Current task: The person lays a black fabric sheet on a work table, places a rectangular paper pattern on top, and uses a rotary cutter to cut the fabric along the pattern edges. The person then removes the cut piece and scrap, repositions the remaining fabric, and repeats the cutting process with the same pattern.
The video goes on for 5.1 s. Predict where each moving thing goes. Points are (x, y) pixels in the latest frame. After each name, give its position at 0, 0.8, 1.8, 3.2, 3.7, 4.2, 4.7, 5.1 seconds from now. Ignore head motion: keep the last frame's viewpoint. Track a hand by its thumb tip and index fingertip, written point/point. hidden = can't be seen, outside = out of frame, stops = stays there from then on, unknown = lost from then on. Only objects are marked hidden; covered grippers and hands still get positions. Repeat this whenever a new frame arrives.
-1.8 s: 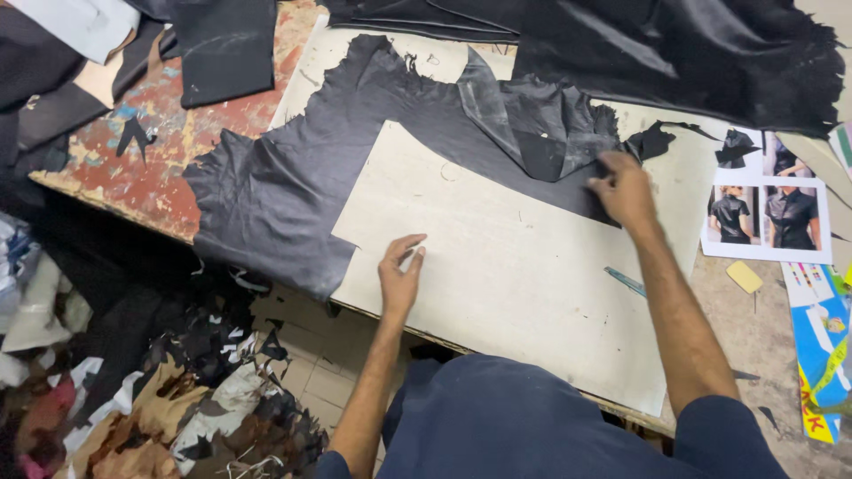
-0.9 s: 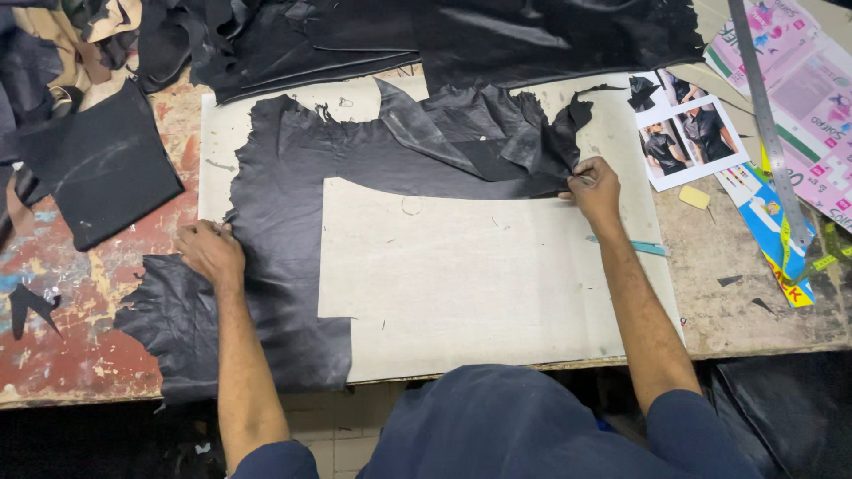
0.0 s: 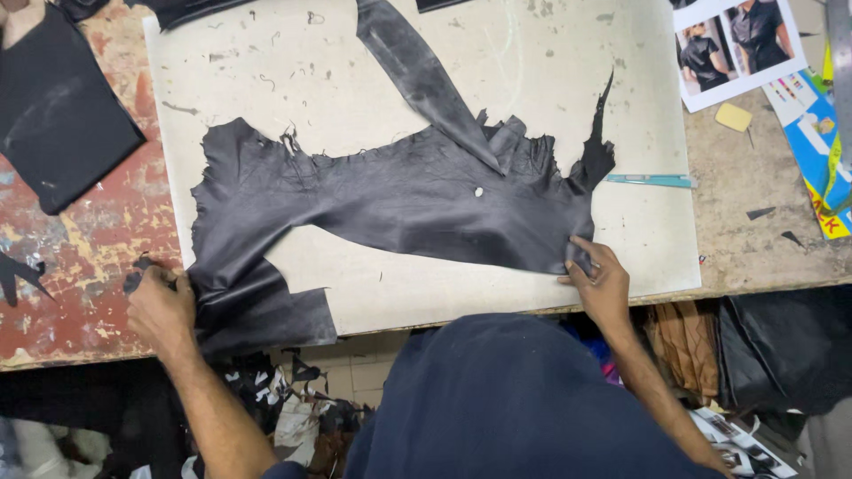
large ragged black leather sheet: (379, 200) (355, 201) (374, 198) (359, 183) stops
pointed black leather pattern strip: (423, 82) (479, 57) (479, 57) (479, 57) (479, 57) (469, 104) (464, 250) (417, 262)
left hand: (180, 271)/(166, 276) (232, 152)/(210, 155) (206, 159)/(195, 162) (371, 177)/(318, 165) (489, 149)/(460, 109) (461, 168)/(455, 157) (463, 205)/(460, 193) (361, 195)/(373, 173)
right hand: (567, 261)/(570, 236) (472, 283)/(444, 224) (310, 239)/(289, 179) (558, 241)/(582, 200) (598, 244)/(586, 228) (528, 184)/(514, 170) (463, 309)/(449, 298) (501, 312)/(477, 302)

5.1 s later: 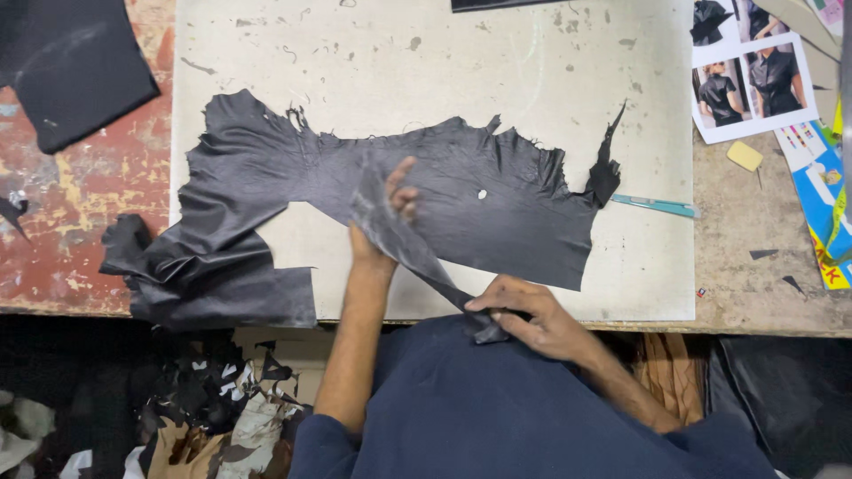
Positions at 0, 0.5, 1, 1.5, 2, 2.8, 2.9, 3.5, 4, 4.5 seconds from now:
pointed black leather pattern strip: (415, 255) (437, 226) (443, 234) (452, 237) (456, 239) (460, 239) (460, 238) (459, 238) (459, 237) (450, 235)
left hand: (367, 183)/(382, 165) (358, 217)/(312, 194) (357, 231)/(311, 202) (361, 238)/(316, 207) (365, 238)/(317, 206) (327, 205)/(295, 185) (328, 207)/(297, 185) (349, 208)/(334, 195) (381, 226)/(348, 208) (378, 228)/(346, 207)
right hand: (493, 319)/(471, 304) (546, 263)/(536, 253) (549, 285)/(577, 258) (577, 287)/(610, 262) (579, 281)/(590, 268) (571, 285)/(578, 269) (572, 286)/(579, 268) (575, 288)/(582, 267) (577, 288)/(584, 267) (575, 290)/(579, 256)

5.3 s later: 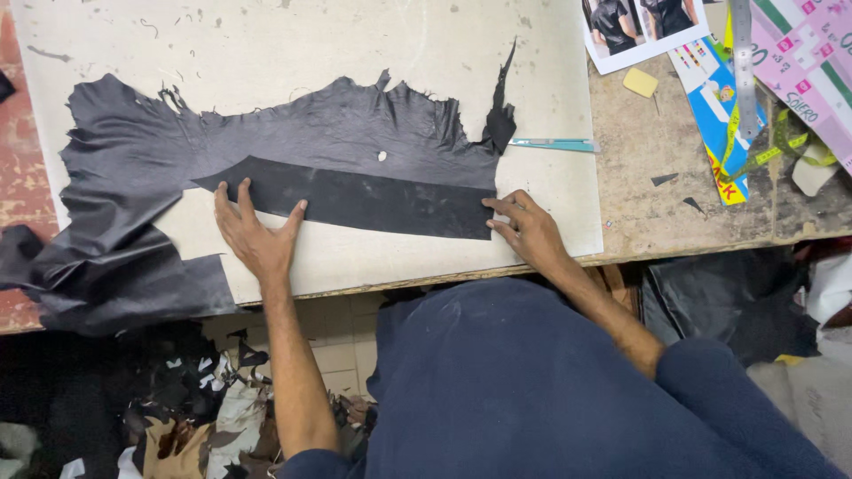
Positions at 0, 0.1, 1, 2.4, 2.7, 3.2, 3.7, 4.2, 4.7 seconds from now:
yellow tailor's chalk: (640, 82) (640, 82) (445, 192) (420, 202) stops
teal cutting blade: (554, 144) (554, 144) (554, 144) (364, 178) (241, 182) (244, 185) (340, 205) (349, 125) (216, 156)
left hand: (306, 205)/(246, 182) (303, 204)/(244, 181) (298, 193)/(238, 171) (223, 159)/(222, 150) (233, 168)/(236, 153) (242, 167)/(243, 153) (240, 163)/(241, 151) (218, 159)/(222, 157) (270, 174)/(238, 170)
right hand: (488, 226)/(484, 202) (493, 223)/(487, 200) (455, 201)/(449, 175) (384, 186)/(360, 164) (270, 187)/(240, 173) (260, 192)/(240, 179) (359, 212)/(337, 201) (372, 144)/(349, 122) (242, 153)/(210, 152)

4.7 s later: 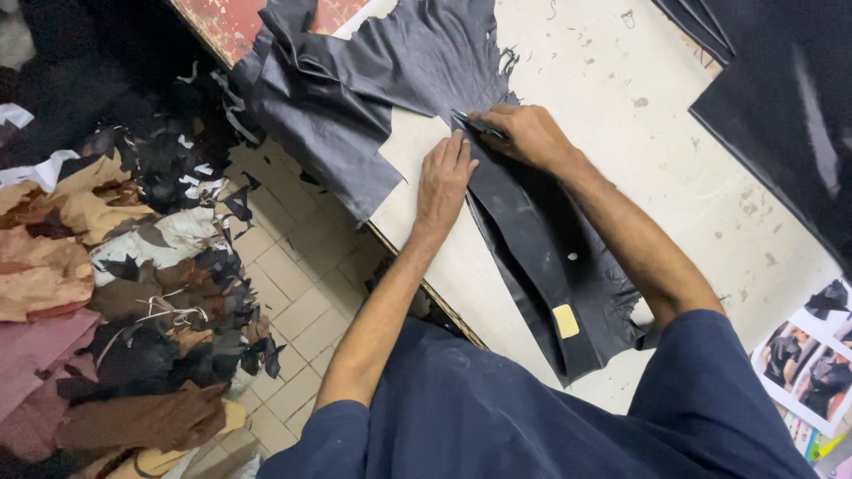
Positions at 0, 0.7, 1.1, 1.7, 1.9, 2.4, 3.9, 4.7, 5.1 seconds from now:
teal cutting blade: (475, 124) (479, 134) (513, 145) (536, 144) (517, 206) (467, 157) (551, 339) (568, 355) (545, 384)
left hand: (476, 166)/(465, 141) (470, 164)/(459, 140) (468, 163)/(459, 140) (472, 152)/(464, 134) (475, 121)/(469, 124) (481, 128)/(490, 129) (502, 198)/(488, 161) (491, 195)/(485, 157) (488, 196)/(483, 158)
right hand: (485, 139)/(472, 114) (492, 149)/(472, 127) (528, 153)/(505, 138) (554, 160)/(528, 140) (519, 214)/(515, 186) (462, 160)/(468, 143) (554, 350)/(555, 325) (577, 365)/(574, 348) (554, 386)/(550, 351)

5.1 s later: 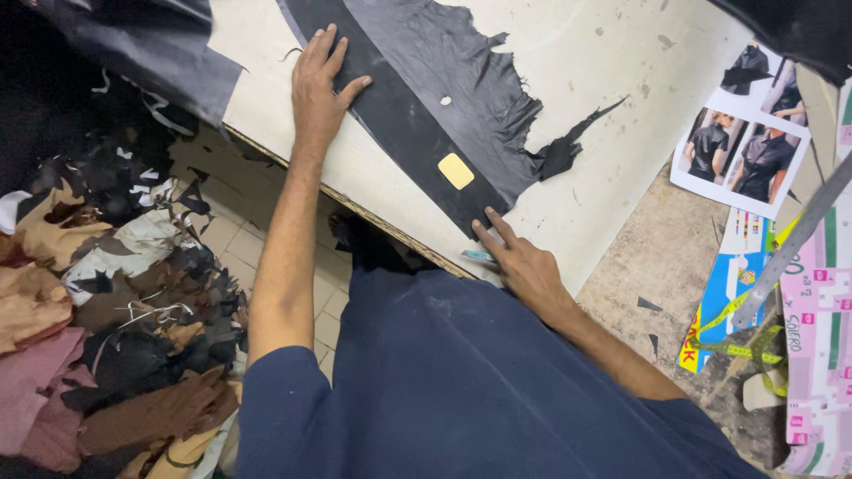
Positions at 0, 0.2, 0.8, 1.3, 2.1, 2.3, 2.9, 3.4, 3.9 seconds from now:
teal cutting blade: (479, 257) (481, 256) (488, 268) (498, 262) (495, 257) (497, 258) (497, 256) (494, 253) (490, 254)
left hand: (370, 82)/(345, 38) (371, 82)/(346, 38) (373, 84)/(347, 42) (376, 82)/(350, 41) (372, 82)/(345, 44) (362, 77)/(337, 40) (321, 74)/(317, 53) (315, 64)/(299, 44) (330, 68)/(312, 49)
right hand: (494, 260)/(476, 223) (501, 255)/(479, 223) (490, 272)/(480, 233) (501, 265)/(487, 231) (510, 262)/(486, 230) (514, 262)/(486, 231) (515, 258)/(486, 228) (511, 257)/(485, 226) (507, 260)/(481, 225)

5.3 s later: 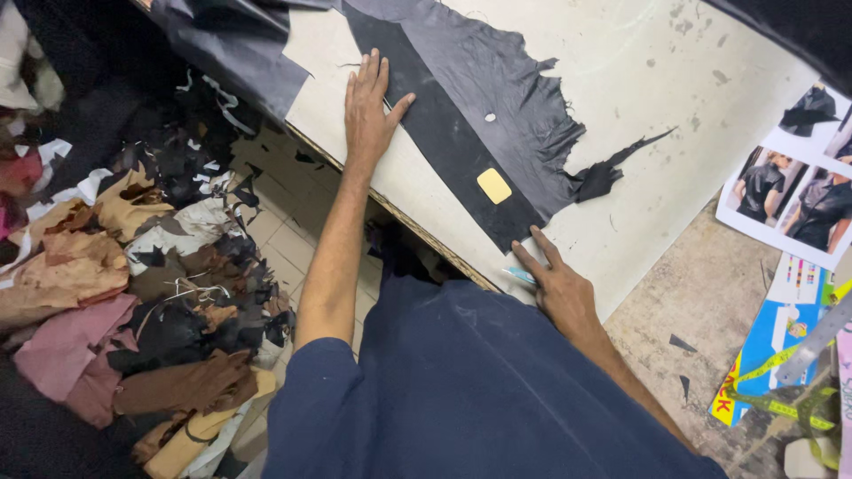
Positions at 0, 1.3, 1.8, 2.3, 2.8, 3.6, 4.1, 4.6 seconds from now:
teal cutting blade: (520, 277) (418, 40) (409, 34) (418, 40) (482, 123) (559, 235) (603, 251) (654, 240)
left hand: (416, 95)/(385, 55) (441, 107)/(408, 34) (444, 111)/(412, 38) (442, 111)/(410, 29) (438, 110)/(406, 26) (430, 111)/(401, 29) (420, 87)/(401, 28) (397, 70)/(389, 33)
right hand: (541, 280)/(513, 245) (430, 55)/(423, 32) (424, 50)/(407, 22) (425, 59)/(410, 31) (486, 143)/(472, 114) (562, 249)/(546, 225) (612, 271)/(608, 247) (496, 229)/(504, 206)

